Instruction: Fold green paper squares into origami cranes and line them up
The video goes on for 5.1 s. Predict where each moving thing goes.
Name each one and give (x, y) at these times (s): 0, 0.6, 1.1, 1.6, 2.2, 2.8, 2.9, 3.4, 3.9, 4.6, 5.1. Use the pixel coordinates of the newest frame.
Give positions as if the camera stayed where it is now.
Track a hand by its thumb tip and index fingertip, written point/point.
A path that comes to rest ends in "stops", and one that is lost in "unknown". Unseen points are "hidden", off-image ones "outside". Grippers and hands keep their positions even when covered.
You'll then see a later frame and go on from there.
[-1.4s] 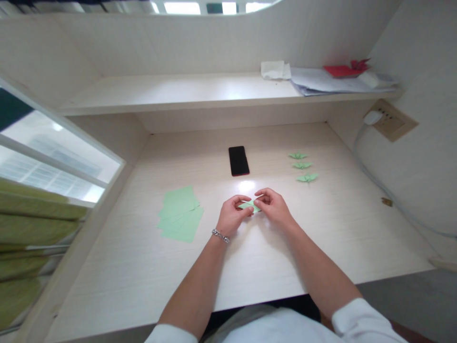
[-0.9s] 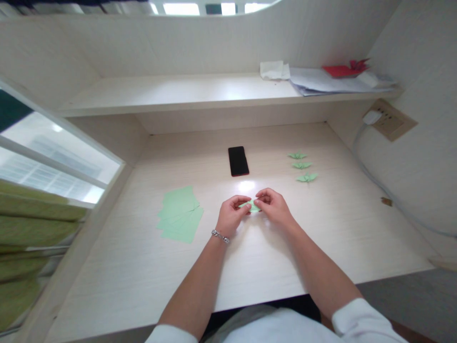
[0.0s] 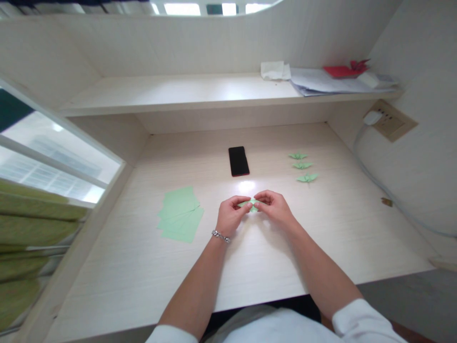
left hand: (253, 205)/(250, 200) (252, 204)/(251, 200) (251, 203)/(250, 200) (251, 203)/(249, 199) (251, 204)/(247, 197) (250, 203)/(246, 198) (250, 203)/(247, 198) (243, 197)/(238, 192) (248, 201)/(244, 191) (250, 208)/(252, 205) (252, 207)/(250, 201)
right hand: (253, 205)/(254, 199) (253, 206)/(253, 201) (253, 205)/(251, 201) (253, 204)/(252, 198) (253, 205)/(255, 200) (257, 203)/(259, 196) (258, 203)/(260, 196) (263, 195)/(259, 192) (254, 199)/(252, 195) (255, 207)/(252, 205) (256, 204)/(254, 201)

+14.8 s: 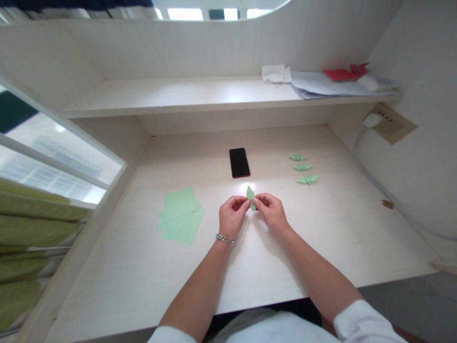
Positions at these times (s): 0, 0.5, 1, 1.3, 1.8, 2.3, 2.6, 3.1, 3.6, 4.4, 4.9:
left hand: (251, 203)/(247, 201) (250, 202)/(246, 199) (250, 202)/(246, 199) (251, 203)/(247, 201) (251, 203)/(249, 201) (252, 203)/(250, 201) (252, 203)/(250, 200) (251, 203)/(250, 201) (251, 204)/(251, 200) (257, 208)/(260, 201) (255, 207)/(254, 201)

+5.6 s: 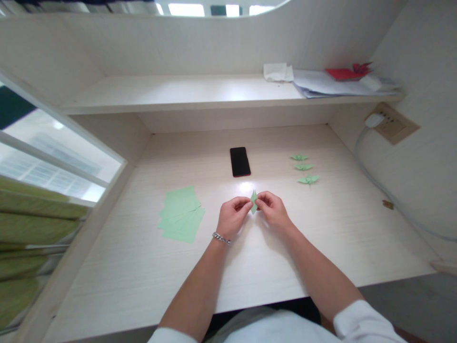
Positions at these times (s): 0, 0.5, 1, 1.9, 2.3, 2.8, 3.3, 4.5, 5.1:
green paper being folded into a crane: (253, 201) (252, 201) (253, 204) (251, 206) (252, 205) (253, 209) (255, 209) (256, 211) (257, 212)
left hand: (253, 204)/(253, 202) (251, 202)/(247, 199) (252, 202)/(250, 197) (252, 202)/(250, 201) (252, 201)/(249, 201) (255, 204)/(249, 198) (257, 206)/(250, 199) (259, 209)/(251, 200) (261, 212)/(252, 201)

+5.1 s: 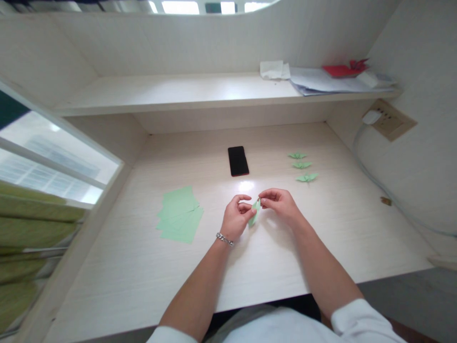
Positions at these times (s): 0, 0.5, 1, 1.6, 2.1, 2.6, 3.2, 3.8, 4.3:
right hand: (261, 202)/(260, 197) (261, 207)/(262, 201) (263, 207)/(265, 202) (258, 202)/(262, 196) (259, 200)/(263, 195) (255, 206)/(260, 196) (259, 200)/(263, 196) (258, 200)/(263, 195) (252, 203)/(254, 198)

